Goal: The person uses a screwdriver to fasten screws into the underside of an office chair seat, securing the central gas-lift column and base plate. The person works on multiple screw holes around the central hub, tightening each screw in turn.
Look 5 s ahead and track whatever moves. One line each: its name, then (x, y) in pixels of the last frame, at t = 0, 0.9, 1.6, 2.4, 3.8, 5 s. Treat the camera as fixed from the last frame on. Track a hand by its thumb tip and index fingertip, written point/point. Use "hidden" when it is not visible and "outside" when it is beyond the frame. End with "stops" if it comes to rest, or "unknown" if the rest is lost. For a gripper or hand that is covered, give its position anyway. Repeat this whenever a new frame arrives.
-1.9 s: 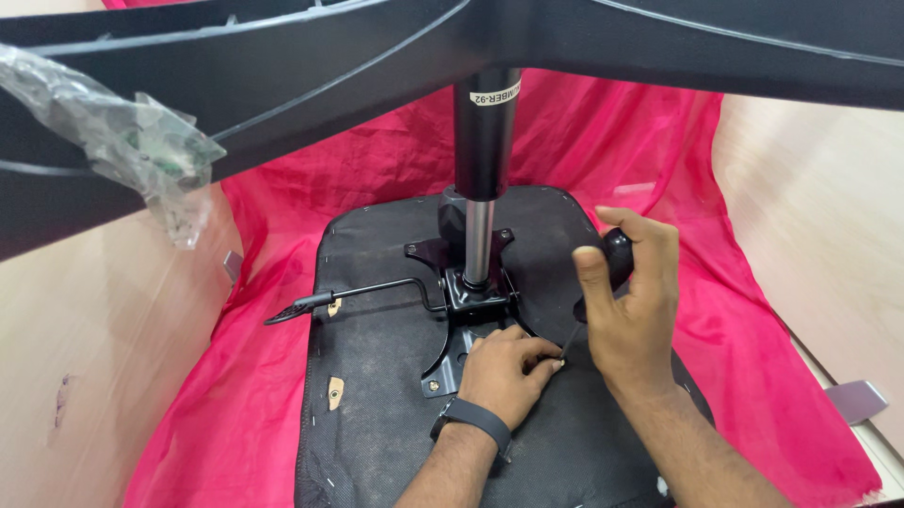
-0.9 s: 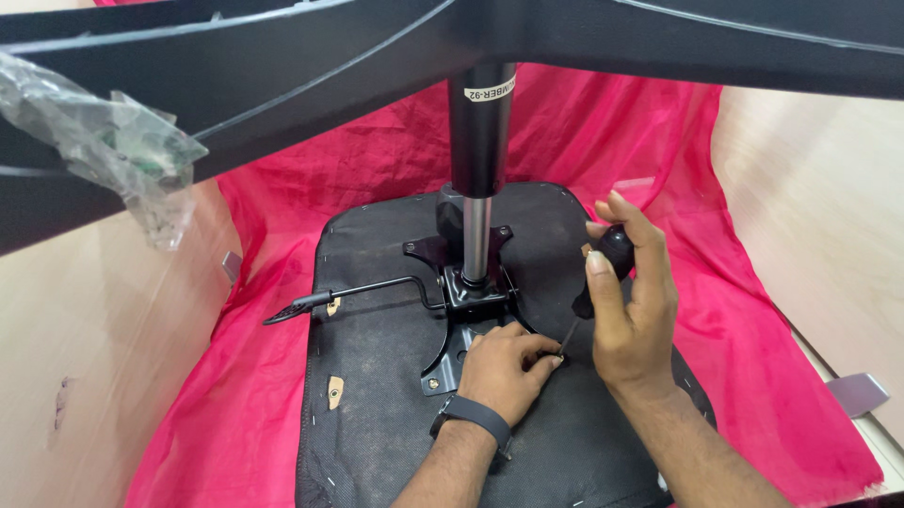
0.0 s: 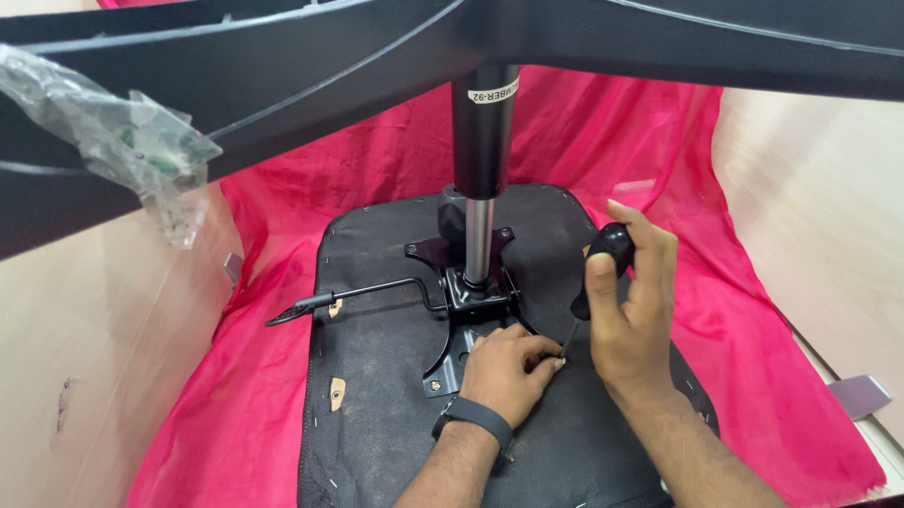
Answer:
right hand: (588, 251)/(613, 206) (572, 248)/(605, 217) (586, 259)/(630, 201) (597, 249)/(602, 213) (582, 256)/(581, 224) (565, 250)/(601, 206)

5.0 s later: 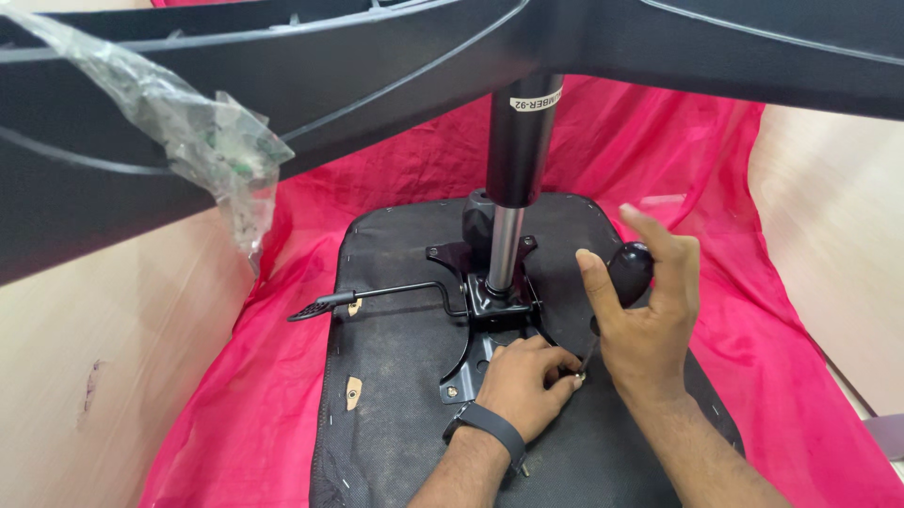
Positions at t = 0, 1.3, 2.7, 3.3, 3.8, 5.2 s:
right hand: (588, 259)/(628, 216) (594, 270)/(616, 223) (623, 286)/(636, 239) (610, 264)/(616, 218) (580, 264)/(605, 218) (577, 261)/(609, 218)

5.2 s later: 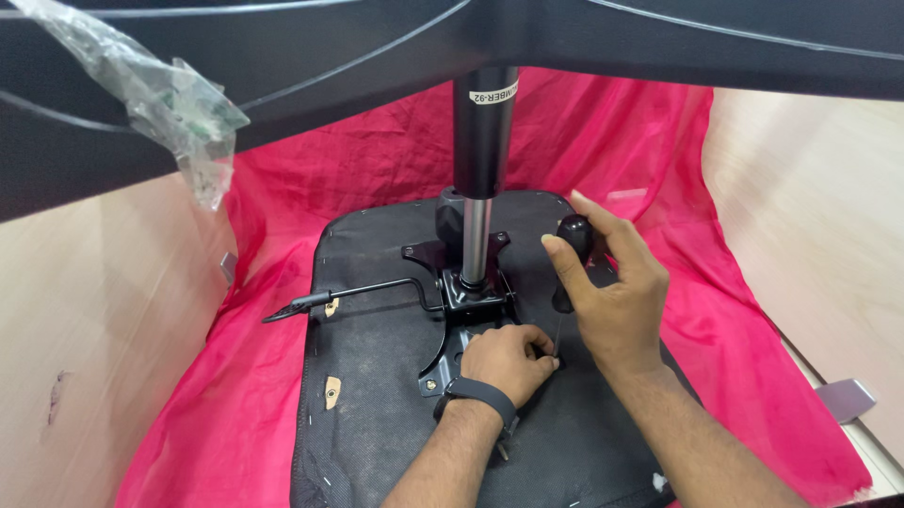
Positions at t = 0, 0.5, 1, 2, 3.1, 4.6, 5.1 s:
black-handled screwdriver: (564, 291) (566, 298) (563, 295) (500, 323) (576, 262) (464, 204) (457, 207)
silver screw: hidden hidden hidden (462, 422) (438, 316) (411, 266) (411, 262)
left hand: (555, 364)/(547, 354) (557, 367)/(550, 359) (559, 367)/(550, 359) (456, 412)/(455, 394) (427, 305)/(424, 315) (406, 254)/(409, 260) (408, 256)/(404, 251)
right hand: (549, 242)/(577, 201) (548, 250)/(584, 208) (539, 258)/(573, 215) (472, 249)/(484, 231) (631, 168)/(621, 168) (513, 134)/(515, 120) (501, 152)/(506, 131)

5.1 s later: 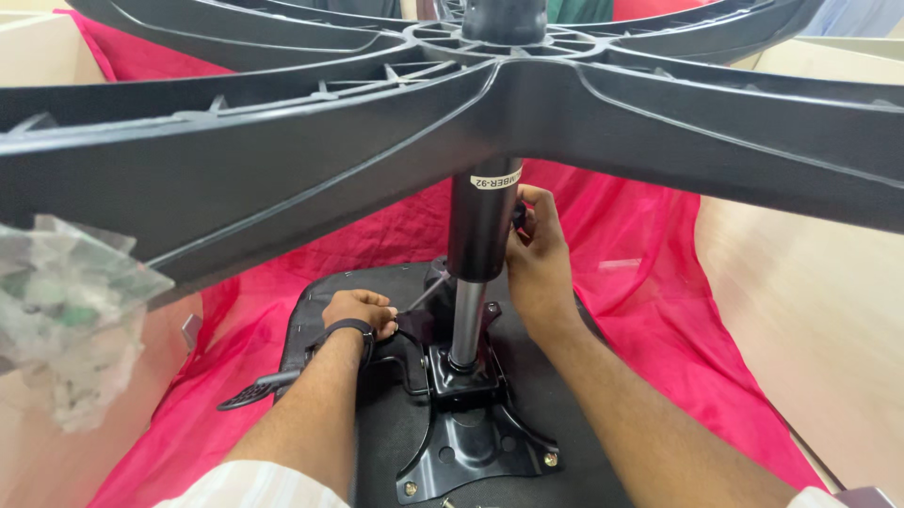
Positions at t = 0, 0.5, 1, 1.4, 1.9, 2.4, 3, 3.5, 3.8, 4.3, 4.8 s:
black-handled screwdriver: (446, 275) (442, 258) (439, 255) (436, 251) (431, 256) (430, 256) (422, 254) (424, 256) (423, 254) (416, 251) (413, 257)
right hand: (495, 221)/(501, 200) (472, 233)/(483, 199) (483, 217)/(477, 212) (456, 216)/(459, 215) (443, 233)/(450, 235) (445, 238)/(438, 228) (418, 228)/(426, 217) (421, 236)/(430, 204) (425, 241)/(424, 204) (419, 221)/(412, 197) (415, 240)/(420, 227)

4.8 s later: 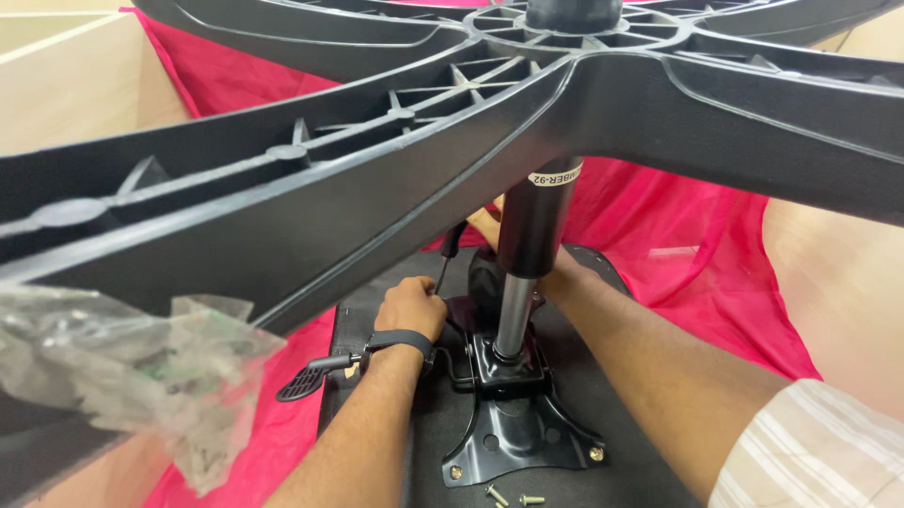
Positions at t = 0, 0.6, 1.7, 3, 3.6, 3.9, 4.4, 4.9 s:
black-handled screwdriver: (452, 243) (432, 270) (425, 248) (451, 414) (469, 352) (524, 308) (498, 212) (465, 244)
left hand: (430, 299)/(432, 284) (441, 319)/(427, 265) (454, 243)/(426, 227) (429, 299)/(422, 287) (423, 299)/(425, 267) (425, 295)/(422, 264) (427, 299)/(417, 270) (431, 300)/(419, 276)
right hand: (455, 226)/(460, 212) (459, 222)/(458, 211) (476, 216)/(455, 196) outside/(430, 427) (463, 379)/(469, 333) (560, 284)/(556, 286) (550, 192)/(553, 188) (467, 220)/(481, 226)

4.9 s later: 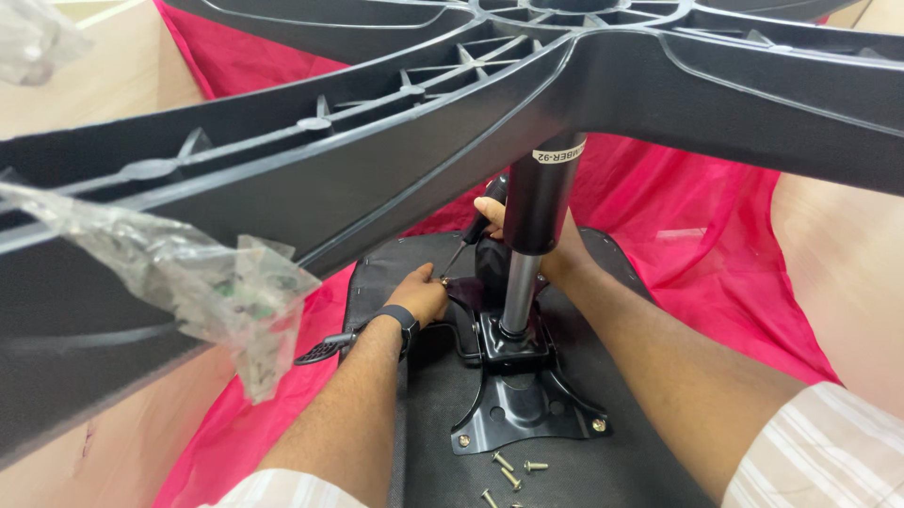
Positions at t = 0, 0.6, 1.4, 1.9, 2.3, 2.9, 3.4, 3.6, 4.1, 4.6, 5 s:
black-handled screwdriver: (475, 230) (466, 225) (452, 224) (459, 225) (450, 227) (451, 229) (452, 230) (448, 230) stops
left hand: (440, 287)/(428, 265) (446, 289)/(434, 265) (447, 308)/(437, 258) (452, 310)/(443, 256) (448, 299)/(431, 260) (454, 311)/(435, 257) (455, 305)/(437, 256) (458, 306)/(441, 258) (450, 298)/(443, 265) stops
right hand: (476, 206)/(490, 212) (464, 202)/(485, 201) (452, 188)/(451, 188) (453, 195)/(453, 179) (457, 197)/(454, 188) (450, 198)/(449, 189) (463, 205)/(452, 184) (463, 217)/(444, 208) (460, 215)/(459, 207) (454, 198)/(450, 197) (445, 210)/(438, 190)

